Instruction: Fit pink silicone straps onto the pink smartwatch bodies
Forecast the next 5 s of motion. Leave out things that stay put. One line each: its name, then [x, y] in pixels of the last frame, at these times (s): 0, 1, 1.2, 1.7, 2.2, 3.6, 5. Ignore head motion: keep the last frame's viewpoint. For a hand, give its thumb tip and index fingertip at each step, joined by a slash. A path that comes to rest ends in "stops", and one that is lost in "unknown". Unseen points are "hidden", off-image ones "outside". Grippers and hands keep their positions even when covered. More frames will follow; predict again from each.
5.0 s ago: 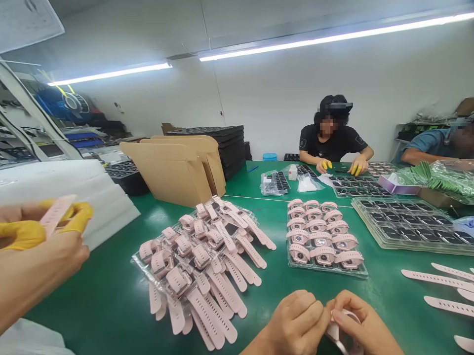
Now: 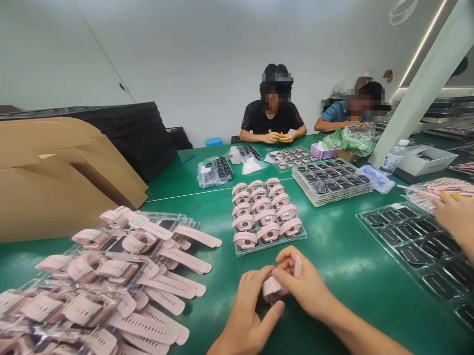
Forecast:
pink smartwatch with silicone strap: [276, 286] [272, 296] [274, 294] [278, 293] [277, 293] [278, 275] [278, 282]
left hand: [279, 296]/[279, 270] [259, 269]/[261, 259] [267, 279]/[270, 268] [281, 293]/[286, 275] [284, 298]/[285, 278] [269, 288]/[279, 276] [274, 283]/[276, 273]
right hand: [274, 272]/[280, 268] [283, 262]/[273, 258] [277, 266]/[277, 269] [284, 259]/[283, 256] [287, 263]/[284, 258] [284, 255]/[278, 261] [281, 269]/[277, 261]

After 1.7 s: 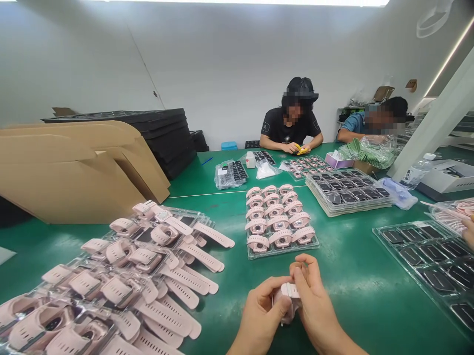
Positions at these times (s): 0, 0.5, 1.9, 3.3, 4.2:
pink smartwatch with silicone strap: [288, 300] [287, 300] [289, 281] [287, 288] [285, 289]
left hand: [293, 299]/[296, 282] [295, 305]/[294, 285] [279, 294]/[289, 283] [284, 289]/[285, 279] [278, 286]/[277, 269]
right hand: [296, 266]/[293, 264] [298, 271]/[294, 265] [296, 261]/[289, 268] [292, 275]/[287, 268] [290, 277]/[283, 280]

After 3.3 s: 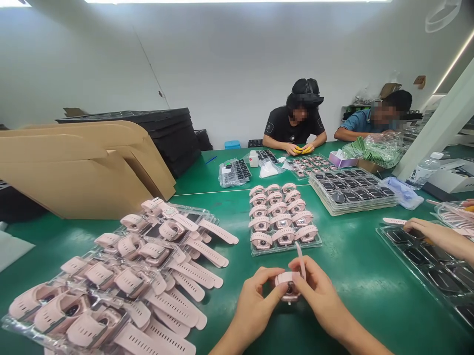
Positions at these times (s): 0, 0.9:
left hand: [286, 284]/[287, 275] [281, 282]/[280, 266]
right hand: [294, 271]/[290, 264] [293, 273]/[286, 276]

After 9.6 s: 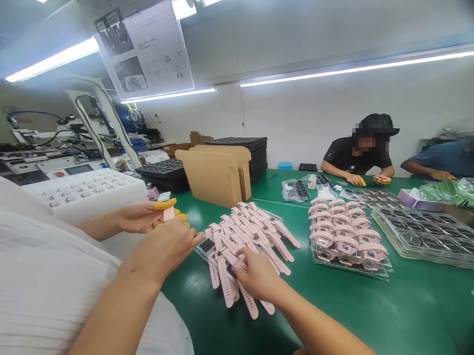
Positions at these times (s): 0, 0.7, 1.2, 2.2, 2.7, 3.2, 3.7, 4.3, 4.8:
pink smartwatch with silicone strap: [238, 262] [346, 268] [354, 296] [357, 301] [361, 304] [359, 297] [358, 311] [370, 317] [351, 286]
left hand: [184, 224]/[189, 235] [337, 253]/[332, 256] [338, 292]/[349, 292] [351, 275]/[350, 275] [367, 295]/[364, 288] [372, 294]/[375, 306] [366, 288]/[364, 297] [383, 312]/[378, 325] [351, 289]/[352, 280]
right hand: [240, 271]/[236, 256] [379, 283]/[362, 278] [364, 272]/[362, 290] [371, 272]/[358, 274] [365, 278]/[358, 280] [368, 279]/[345, 267] [356, 285]/[353, 291] [377, 264]/[370, 272] [359, 272]/[349, 279]

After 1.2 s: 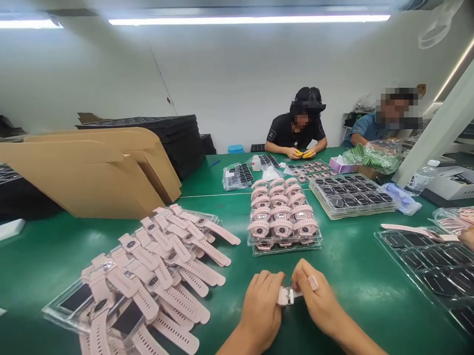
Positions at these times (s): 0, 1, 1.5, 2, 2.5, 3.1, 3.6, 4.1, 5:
pink smartwatch with silicone strap: [288, 295] [288, 307] [293, 307] [289, 303] [287, 323] [299, 325] [284, 286] [289, 280] [288, 305]
left hand: [275, 294]/[287, 286] [283, 277]/[284, 271] [296, 299]/[297, 283] [300, 298]/[306, 303] [294, 292]/[296, 296] [311, 313]/[309, 322] [284, 289]/[286, 277] [279, 294]/[292, 283] [278, 285]/[284, 277]
right hand: [295, 267]/[295, 286] [301, 267]/[291, 268] [297, 271]/[293, 273] [297, 278]/[279, 266] [287, 288]/[284, 296] [305, 256]/[302, 263] [291, 268]/[284, 277] [295, 267]/[286, 273] [281, 289]/[284, 294]

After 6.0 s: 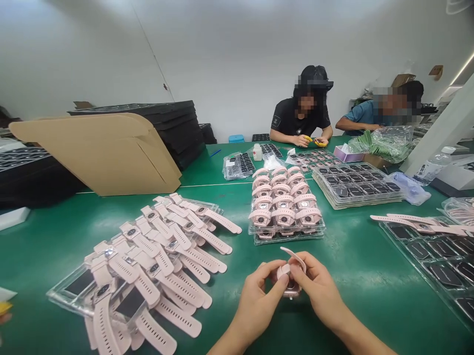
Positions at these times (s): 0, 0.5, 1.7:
pink smartwatch with silicone strap: [290, 278] [290, 277] [296, 286]
left hand: [287, 273]/[289, 265] [284, 271]/[285, 265] [293, 285]/[295, 274]
right hand: [291, 265]/[287, 272] [303, 256]/[294, 261] [301, 275]/[294, 277]

